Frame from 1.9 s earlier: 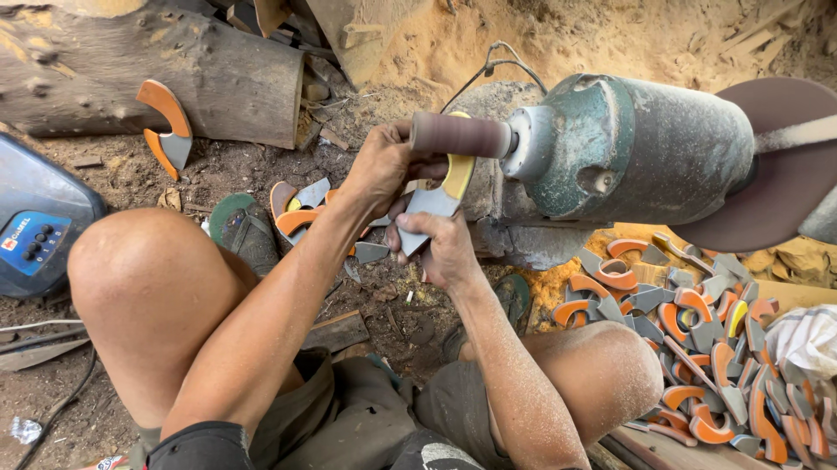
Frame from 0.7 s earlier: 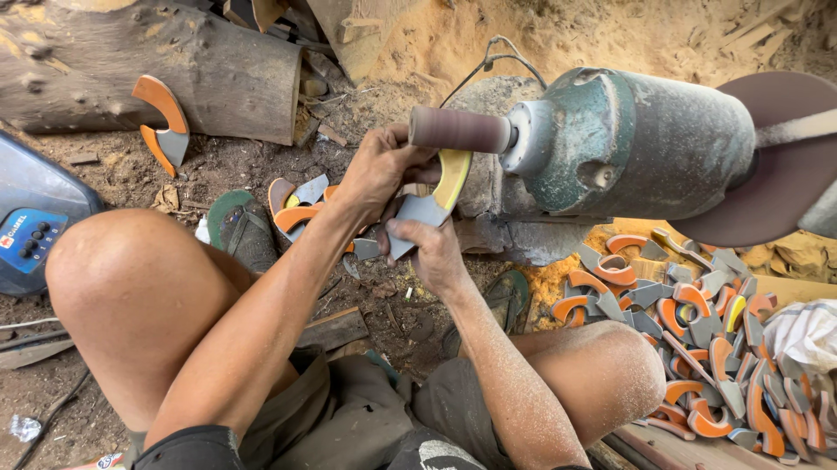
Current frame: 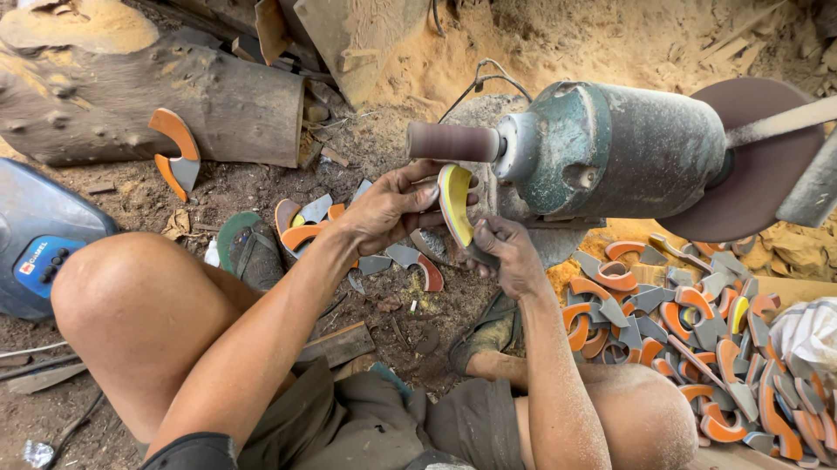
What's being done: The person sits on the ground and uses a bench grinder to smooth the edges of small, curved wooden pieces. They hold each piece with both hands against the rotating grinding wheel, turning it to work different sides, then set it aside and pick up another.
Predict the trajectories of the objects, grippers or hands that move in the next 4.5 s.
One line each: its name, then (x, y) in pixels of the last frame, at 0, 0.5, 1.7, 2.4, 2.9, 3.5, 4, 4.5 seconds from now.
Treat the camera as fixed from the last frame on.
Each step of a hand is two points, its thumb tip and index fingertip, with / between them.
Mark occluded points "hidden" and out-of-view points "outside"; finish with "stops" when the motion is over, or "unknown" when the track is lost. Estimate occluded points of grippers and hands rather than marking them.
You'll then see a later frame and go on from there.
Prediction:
curved yellow and gray wooden piece: (460, 227) (467, 219) (459, 167) (457, 226) (456, 172) (449, 207) (442, 224) (441, 207)
left hand: (436, 189)/(459, 163) (442, 184)/(462, 166) (443, 114)/(457, 113) (439, 194)/(459, 168) (445, 134)/(448, 124) (444, 158)/(443, 133) (429, 176)/(446, 167) (437, 155)/(452, 157)
right hand: (479, 227)/(467, 236) (490, 219)/(484, 228) (480, 179)/(462, 194) (481, 236)/(456, 224) (464, 191)/(449, 203) (449, 212)/(423, 222) (455, 203)/(430, 209) (459, 175)/(436, 196)

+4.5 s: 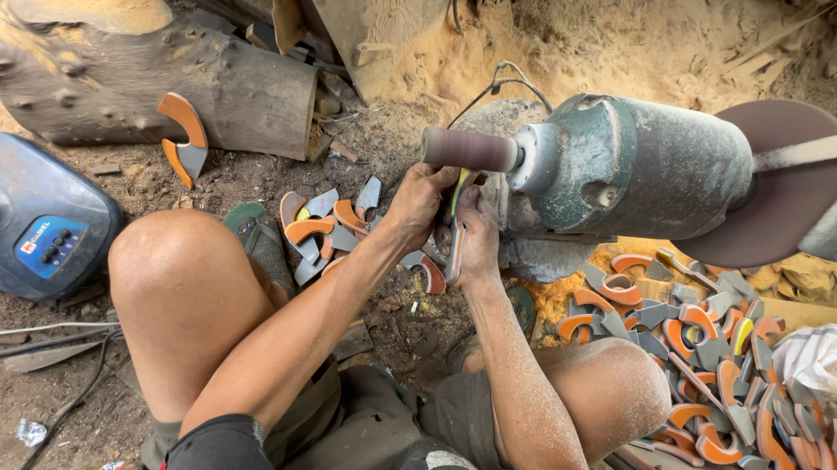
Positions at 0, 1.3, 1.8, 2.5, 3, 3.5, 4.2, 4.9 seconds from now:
curved yellow and gray wooden piece: (458, 215) (471, 150) (486, 134) (485, 138) (475, 165) (476, 174) (480, 181) (478, 194)
left hand: (456, 163)/(471, 166) (454, 164)/(465, 164) (469, 143)/(471, 124) (468, 162)/(475, 155) (464, 156)/(472, 151) (467, 165)/(473, 164) (462, 173)/(478, 165) (459, 184)/(468, 171)
right hand: (479, 186)/(454, 204) (444, 207)/(445, 199) (454, 177)/(449, 170) (458, 199)/(452, 205) (459, 202)/(468, 213) (463, 207)/(480, 204) (484, 211)/(486, 214) (488, 223)/(484, 220)

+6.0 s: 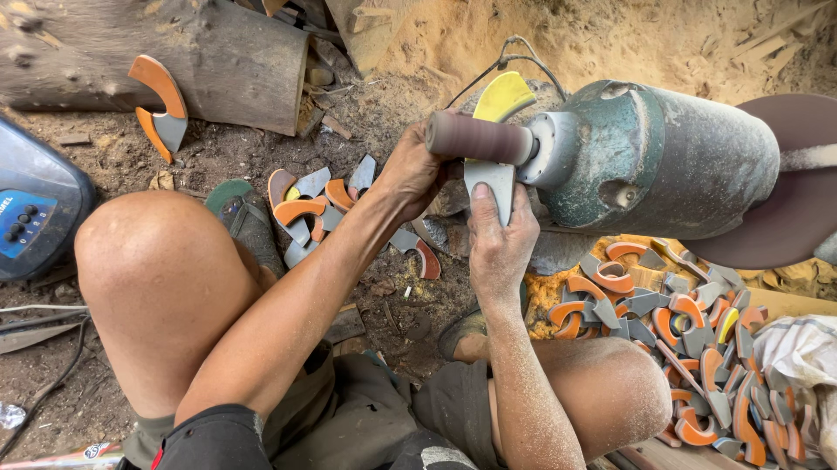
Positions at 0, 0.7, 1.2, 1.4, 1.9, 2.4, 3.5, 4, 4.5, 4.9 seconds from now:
curved yellow and gray wooden piece: (488, 149) (471, 195) (453, 214) (447, 202) (466, 161) (462, 162) (467, 154) (465, 190) (465, 217) (445, 241)
left hand: (468, 138)/(471, 127) (445, 172)/(455, 163) (423, 160)/(442, 176) (430, 125)/(451, 143) (460, 72)/(469, 62) (465, 72)/(471, 71) (445, 73)/(464, 67) (452, 108)/(466, 102) (457, 131)/(490, 159) (452, 170)/(476, 180)
right hand: (485, 188)/(480, 184) (488, 222)/(483, 221) (464, 243)/(468, 238) (478, 221)/(460, 214) (484, 187)/(460, 183) (476, 194)/(458, 185) (484, 184)/(467, 182) (469, 219)/(452, 212) (469, 243)/(450, 236) (453, 241)/(429, 239)

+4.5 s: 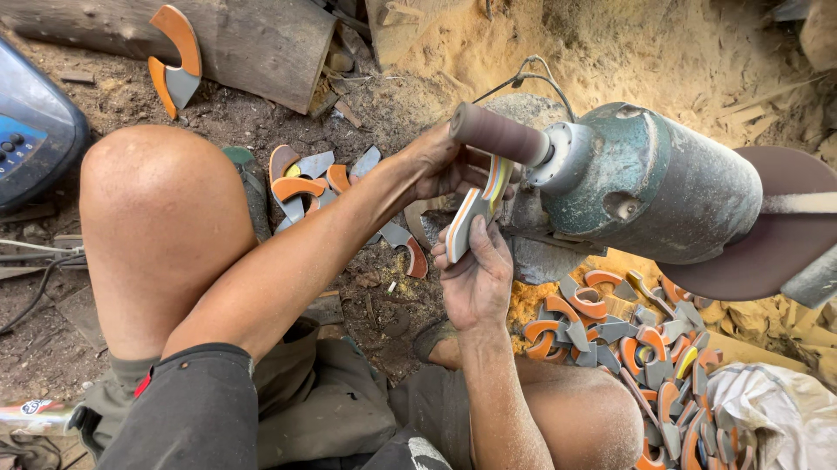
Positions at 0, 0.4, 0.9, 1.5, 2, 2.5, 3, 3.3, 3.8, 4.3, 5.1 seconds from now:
curved yellow and gray wooden piece: (484, 198) (459, 221) (453, 202) (459, 202) (468, 154) (500, 115) (499, 119) (489, 128) (485, 121) (488, 126) (457, 215)
left hand: (488, 118)/(512, 150) (475, 156)/(495, 169) (456, 152)/(471, 144) (466, 154)/(480, 145) (444, 164)/(456, 152) (474, 124)/(486, 118) (472, 133)/(479, 134) (463, 144)/(472, 152) (482, 125)/(491, 118) (473, 153)/(481, 144) (442, 199)/(463, 175)
right hand: (486, 221)/(468, 214) (470, 219)/(445, 216) (473, 180)/(443, 202) (485, 176)/(450, 196) (441, 199)/(446, 208) (452, 156)/(455, 170) (449, 160)/(456, 174) (445, 180)/(445, 175) (469, 170)/(474, 171) (460, 179)/(465, 175) (438, 210)/(438, 212)

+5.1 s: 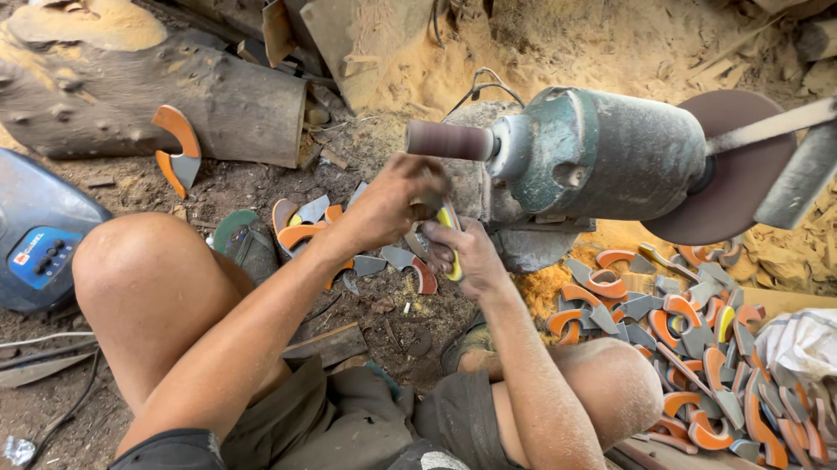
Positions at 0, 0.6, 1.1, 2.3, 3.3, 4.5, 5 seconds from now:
curved yellow and gray wooden piece: (445, 227) (450, 172) (449, 165) (448, 169) (446, 194) (444, 216) (443, 173)
left hand: (428, 216)/(443, 189) (443, 158)/(448, 149) (445, 147)/(445, 135) (437, 142)/(445, 120) (441, 170)/(453, 156) (438, 177)/(442, 154) (439, 142)/(438, 120)
right hand: (425, 226)/(427, 228) (426, 184)/(429, 193) (427, 181)/(429, 185) (425, 185)/(432, 200) (434, 222)/(429, 233) (424, 211)/(421, 225) (425, 176)/(425, 180)

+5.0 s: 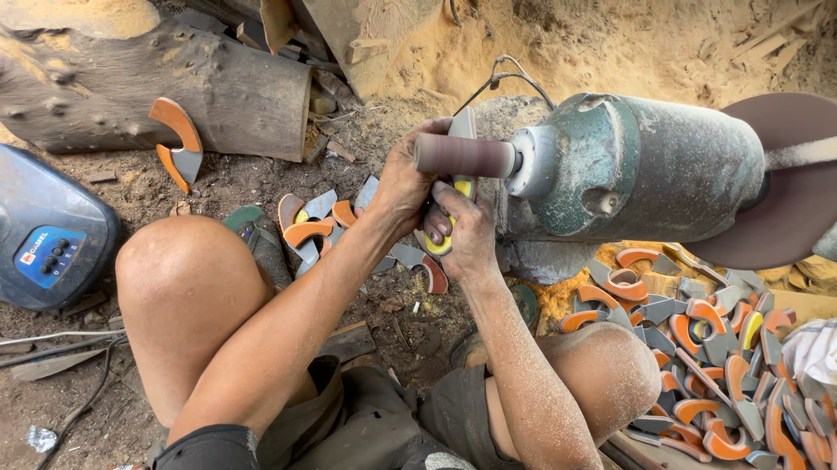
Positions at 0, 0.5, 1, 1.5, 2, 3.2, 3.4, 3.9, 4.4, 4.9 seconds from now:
curved yellow and gray wooden piece: (459, 183) (459, 237) (460, 230) (466, 188) (466, 189) (466, 208) (472, 183) (471, 225) (461, 245) (465, 193)
left hand: (455, 148)/(453, 122) (456, 203)/(459, 175) (448, 185)/(466, 179) (457, 146)/(467, 125) (458, 153)/(473, 142) (460, 156)/(474, 157) (456, 136)/(467, 131) (460, 171)/(485, 165) (460, 199)/(466, 172) (455, 148)/(465, 137)
right hand: (439, 188)/(440, 192) (439, 246)/(432, 246) (466, 214)/(448, 221) (478, 171)/(456, 175) (477, 172)/(456, 176) (482, 177)/(465, 183) (484, 169)/(471, 171) (490, 199)/(467, 206) (474, 229)/(450, 246) (478, 179)/(458, 186)

